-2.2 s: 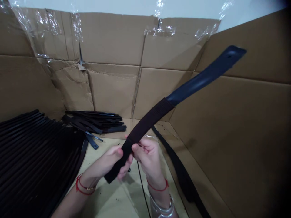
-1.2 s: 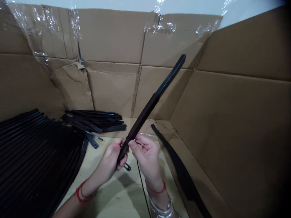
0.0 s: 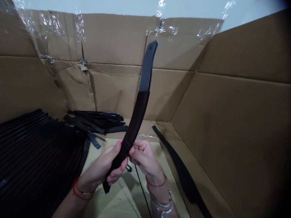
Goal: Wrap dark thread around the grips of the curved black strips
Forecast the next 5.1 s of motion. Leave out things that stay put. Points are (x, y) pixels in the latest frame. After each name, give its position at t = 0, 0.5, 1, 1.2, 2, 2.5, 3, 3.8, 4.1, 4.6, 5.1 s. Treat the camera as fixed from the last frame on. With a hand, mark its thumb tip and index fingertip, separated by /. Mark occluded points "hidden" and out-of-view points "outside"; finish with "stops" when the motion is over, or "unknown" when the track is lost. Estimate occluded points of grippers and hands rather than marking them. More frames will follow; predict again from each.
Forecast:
curved black strip with thread-wrapped grip: (136, 122) (142, 121) (144, 123) (140, 121) (131, 120) (132, 121) (138, 117) (149, 120) (142, 119) (143, 117) (149, 121)
dark thread: (140, 182) (144, 184) (143, 185) (145, 191) (147, 196) (148, 195) (143, 187) (144, 189) (145, 193) (147, 194) (145, 184)
left hand: (122, 139)/(126, 164) (122, 143)/(130, 160) (117, 141)/(125, 165) (121, 150)/(122, 163) (123, 141)/(122, 165) (121, 143)/(123, 164) (125, 138)/(129, 149) (127, 141)/(126, 152) (125, 144)/(130, 159) (127, 144)/(125, 154) (128, 150)/(130, 162)
right hand: (128, 147)/(120, 147) (129, 141)/(124, 146) (127, 151)/(120, 140) (124, 150)/(120, 145) (130, 143)/(129, 149) (128, 143)/(128, 149) (134, 134)/(133, 140) (131, 137)/(128, 139) (127, 144)/(123, 137) (133, 142)/(127, 146) (130, 142)/(126, 145)

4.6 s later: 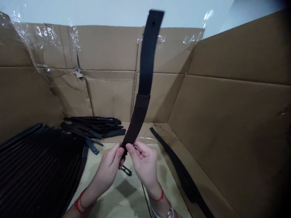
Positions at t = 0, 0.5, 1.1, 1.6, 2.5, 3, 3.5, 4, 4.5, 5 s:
curved black strip with thread-wrapped grip: (138, 119) (144, 124) (140, 123) (133, 120) (138, 120) (126, 120) (128, 121) (128, 122) (143, 130) (143, 119)
dark thread: (145, 194) (143, 185) (142, 188) (141, 188) (144, 197) (148, 202) (143, 190) (140, 181) (142, 185) (145, 183)
left hand: (124, 147)/(123, 158) (125, 152)/(128, 165) (124, 155)/(126, 169) (122, 148)/(122, 159) (123, 148)/(124, 159) (121, 149)/(124, 169) (117, 142)/(116, 167) (117, 142)/(118, 166) (118, 150)/(124, 176) (126, 150)/(125, 160)
right hand: (129, 145)/(124, 148) (127, 145)/(123, 148) (125, 151)/(120, 150) (124, 146)/(122, 151) (125, 145)/(124, 152) (130, 147)/(127, 155) (125, 146)/(124, 154) (128, 142)/(123, 146) (129, 150)/(123, 152) (132, 143)/(128, 146)

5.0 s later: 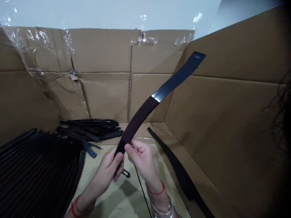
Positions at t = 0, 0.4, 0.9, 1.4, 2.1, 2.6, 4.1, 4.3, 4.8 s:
curved black strip with thread-wrapped grip: (138, 119) (134, 123) (137, 123) (121, 124) (134, 123) (125, 124) (107, 123) (95, 134) (96, 167)
black thread snips: (125, 173) (125, 173) (125, 173) (125, 173) (125, 173) (125, 173) (125, 173) (125, 173) (115, 177)
dark thread: (140, 183) (142, 189) (146, 193) (139, 193) (141, 203) (139, 193) (136, 181) (136, 200) outside
left hand: (122, 151)/(121, 161) (120, 151)/(125, 169) (119, 150)/(129, 162) (108, 146)/(114, 168) (114, 148)/(121, 161) (113, 144)/(113, 169) (107, 142)/(113, 142) (102, 150)/(104, 148) (102, 184)/(106, 180)
right hand: (127, 144)/(123, 148) (125, 149)/(123, 159) (123, 148)/(120, 152) (116, 149)/(116, 154) (124, 146)/(121, 155) (118, 146)/(117, 153) (116, 149)/(120, 153) (118, 158)/(120, 162) (118, 174)/(117, 171)

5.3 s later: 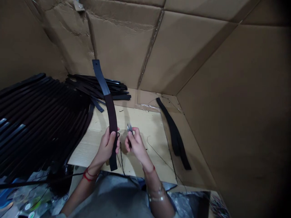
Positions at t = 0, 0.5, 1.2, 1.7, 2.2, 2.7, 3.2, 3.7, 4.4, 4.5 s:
curved black strip with thread-wrapped grip: (111, 114) (117, 115) (119, 116) (121, 114) (110, 112) (119, 113) (124, 107) (123, 108) (107, 107) (111, 113)
bare curved black strip: (172, 127) (172, 127) (172, 127) (172, 127) (172, 127) (172, 127) (171, 123) (140, 120) (138, 122) (138, 122)
black thread snips: (130, 133) (126, 148) (125, 146) (127, 144) (140, 149) (143, 134) (147, 137) (147, 137) (146, 136) (147, 140)
dark thread: (122, 160) (124, 169) (124, 164) (124, 165) (120, 155) (126, 154) (130, 153) (128, 156) stops
left hand: (116, 131)/(119, 130) (120, 134)/(123, 132) (121, 135)/(124, 133) (121, 136)/(123, 134) (115, 130)/(116, 129) (123, 126)/(123, 126) (129, 114)/(129, 115) (126, 116)/(126, 117) (111, 117)/(114, 117) (114, 123)/(118, 123)
right hand: (128, 131)/(127, 132) (129, 139)/(123, 152) (126, 141)/(121, 153) (127, 138)/(126, 152) (140, 144)/(137, 157) (145, 136)/(144, 131) (167, 129)/(170, 128) (134, 125)/(136, 124) (146, 138)/(149, 140) (146, 141)/(149, 144)

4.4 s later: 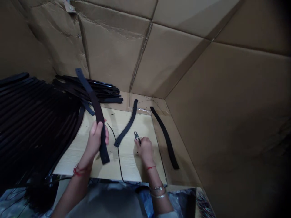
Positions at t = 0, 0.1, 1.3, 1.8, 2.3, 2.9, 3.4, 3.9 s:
curved black strip with thread-wrapped grip: (98, 110) (102, 116) (110, 129) (119, 134) (110, 130) (100, 126) (101, 126) (113, 132)
black thread snips: (138, 138) (138, 142) (131, 166) (135, 174) (138, 172) (116, 182) (118, 182) (125, 181)
left hand: (102, 121)/(105, 120) (105, 127)/(109, 127) (107, 158)/(115, 147) (112, 165)/(122, 150) unknown
right hand: (137, 141)/(140, 143) (138, 143)/(141, 146) (119, 161)/(122, 167) (121, 163)/(123, 169) (123, 162)/(126, 169) (113, 171)/(108, 197) (114, 173)/(111, 197) (118, 170)/(118, 196)

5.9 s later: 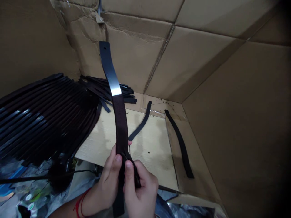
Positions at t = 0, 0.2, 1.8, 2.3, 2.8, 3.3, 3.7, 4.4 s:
curved black strip with thread-wrapped grip: (121, 125) (114, 124) (96, 122) (88, 124) (57, 112) (52, 121) hidden hidden
black thread snips: (132, 168) (128, 168) (123, 156) (100, 112) (70, 87) (61, 87) (116, 117) (158, 144)
left hand: (118, 153)/(126, 143) (114, 147)/(120, 138) (97, 132)/(106, 139) (86, 137)/(96, 146) (64, 150)/(79, 151) (58, 152)/(74, 153) (84, 144)/(93, 149) (127, 125)/(124, 127)
right hand: (128, 161)/(127, 178) (127, 163)/(123, 182) (106, 164)/(117, 152) (84, 120)/(93, 115) (56, 94)/(67, 90) (53, 96)/(61, 93) (114, 120)/(116, 123) (156, 143)/(160, 142)

